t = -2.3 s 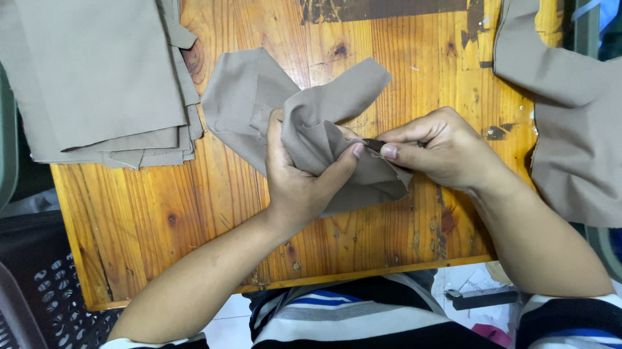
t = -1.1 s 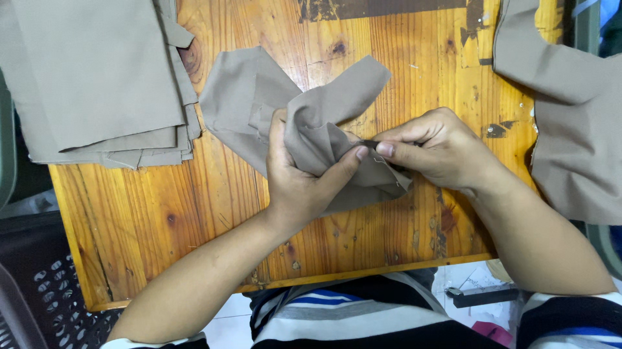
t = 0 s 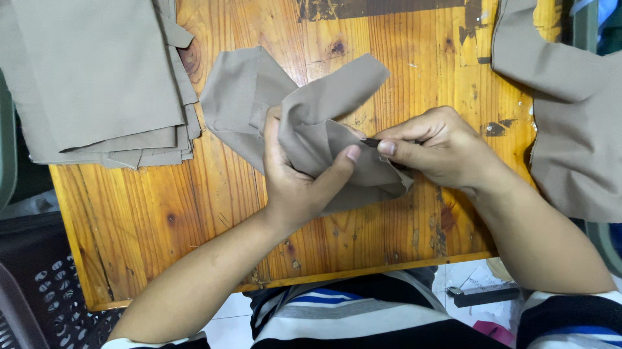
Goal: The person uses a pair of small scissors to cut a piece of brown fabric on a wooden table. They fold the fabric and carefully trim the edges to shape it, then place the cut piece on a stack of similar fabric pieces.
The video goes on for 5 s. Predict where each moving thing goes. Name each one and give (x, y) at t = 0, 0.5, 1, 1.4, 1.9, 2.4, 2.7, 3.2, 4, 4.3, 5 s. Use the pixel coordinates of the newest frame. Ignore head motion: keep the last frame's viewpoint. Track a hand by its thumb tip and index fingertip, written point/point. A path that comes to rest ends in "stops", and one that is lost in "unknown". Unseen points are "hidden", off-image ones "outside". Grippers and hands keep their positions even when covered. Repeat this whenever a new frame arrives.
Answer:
left hand: (351, 146)/(314, 118) (351, 142)/(310, 118) (355, 145)/(316, 117) (355, 145)/(317, 116) (358, 148)/(320, 120) (359, 149)/(323, 118) (360, 148)/(323, 118) (360, 148)/(324, 118) (337, 139)/(309, 118) (345, 143)/(311, 119) (347, 143)/(313, 121)
right hand: (381, 150)/(369, 146) (382, 147)/(370, 147) (378, 149)/(365, 150) (378, 148)/(366, 141) (376, 148)/(366, 153) (373, 149)/(362, 150) (372, 147)/(363, 154) (370, 146)/(363, 153) (369, 143)/(378, 166) (368, 145)/(371, 163) (370, 140)/(371, 161)

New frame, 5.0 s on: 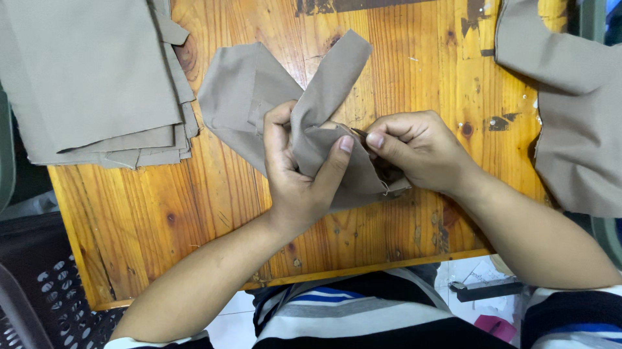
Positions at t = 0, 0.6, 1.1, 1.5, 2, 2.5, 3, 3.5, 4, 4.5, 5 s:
small black scissors: (365, 137) (426, 126) (428, 108) (411, 115) (368, 133) stops
left hand: (346, 141)/(311, 119) (350, 143)/(296, 104) (347, 139)/(300, 102) (355, 141)/(304, 101) (347, 133)/(297, 100) (349, 132)/(301, 103) (348, 130)/(302, 100) (348, 130)/(304, 102) stops
right hand: (370, 137)/(372, 158) (383, 148)/(380, 125) (389, 117)/(386, 124) (419, 101)/(383, 113) (378, 132)/(362, 148) (374, 130)/(363, 151) (374, 128)/(356, 149) (372, 129)/(359, 149) (373, 127)/(368, 152) (374, 128)/(363, 153) (374, 129)/(376, 157)

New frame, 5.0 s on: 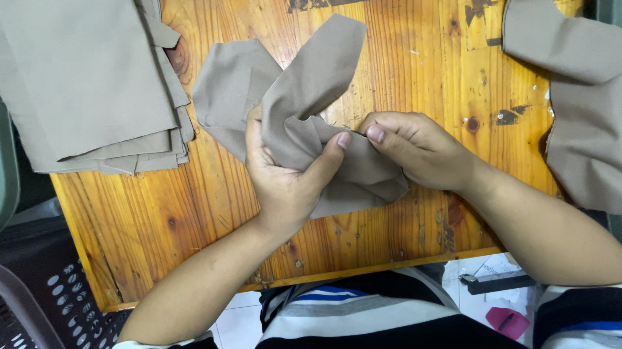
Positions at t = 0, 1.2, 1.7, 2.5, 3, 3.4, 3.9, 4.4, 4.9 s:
brown fabric piece: (294, 125) (294, 126) (296, 126) (303, 125) (303, 126) (301, 124) (297, 121) (291, 112) (203, 120)
small black scissors: (364, 135) (365, 135) (364, 137) (415, 123) (416, 110) (423, 124) (432, 98) (445, 77) (434, 147)
left hand: (343, 136)/(296, 110) (345, 139)/(296, 107) (346, 138)/(296, 110) (349, 144)/(307, 109) (349, 145)/(308, 106) (340, 134)/(284, 94) (329, 128)/(272, 88) (353, 140)/(249, 69) (235, 133)/outside
right hand: (370, 130)/(373, 159) (371, 130)/(365, 157) (369, 133)/(364, 158) (373, 144)/(364, 133) (386, 117)/(380, 125) (394, 147)/(376, 135) (392, 111)/(390, 114) (410, 106)/(405, 99) (393, 164)/(402, 174)

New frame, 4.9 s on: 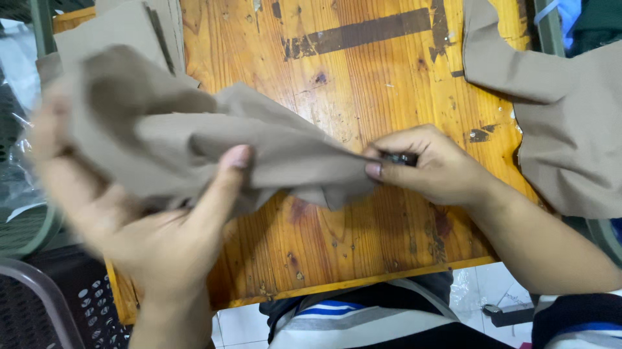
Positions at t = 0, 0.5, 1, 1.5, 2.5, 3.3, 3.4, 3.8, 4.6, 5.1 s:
brown fabric piece: (214, 141) (287, 165) (281, 173) (283, 161) stops
small black scissors: (398, 158) (374, 163) (376, 154) (351, 106) (343, 127) (344, 125) (343, 126) (342, 126) (344, 126) (339, 116)
left hand: (236, 149)/(60, 110) (240, 96)/(178, 42) (321, 136)/(288, 123) (310, 135)/(298, 125) (313, 127)/(307, 118) (311, 126)/(305, 118) (311, 126)/(304, 117) (312, 127)/(305, 117) (312, 127)/(305, 118) (314, 132)/(307, 122)
right hand: (367, 173)/(375, 182) (366, 179)/(340, 161) (364, 163)/(349, 146) (356, 111)/(337, 109) (351, 128)/(340, 129) (352, 127)/(340, 125) (351, 128)/(340, 125) (351, 130)/(340, 126) (350, 129)/(340, 122) (342, 119)/(330, 115)

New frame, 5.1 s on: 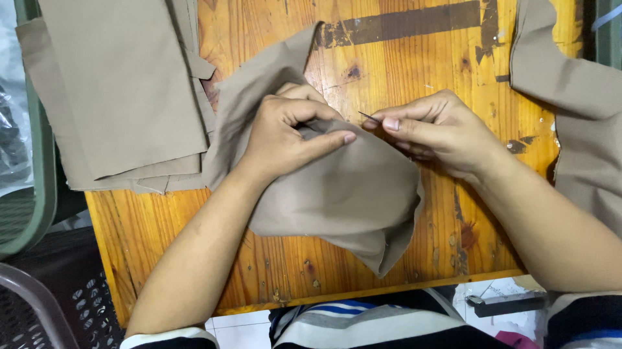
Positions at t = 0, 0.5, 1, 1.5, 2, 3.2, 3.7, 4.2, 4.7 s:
brown fabric piece: (317, 168) (317, 183) stops
small black scissors: (379, 121) (372, 140) (369, 140) (379, 126) (389, 121) (389, 122) (424, 136) (393, 142) (390, 145)
left hand: (351, 137)/(345, 126) (366, 161)/(359, 141) (366, 161)/(359, 141) (368, 160)/(363, 133) (366, 163)/(364, 118) (366, 165)/(364, 76) (369, 156)/(366, 147) (368, 153)/(367, 137) (368, 152)/(365, 136)
right hand: (383, 125)/(369, 118) (378, 143)/(365, 139) (375, 140)/(364, 140) (377, 135)/(365, 134) (369, 148)/(363, 141) (358, 125)/(356, 121) (418, 120)/(408, 145) (400, 142)/(390, 161) (395, 144)/(389, 166)

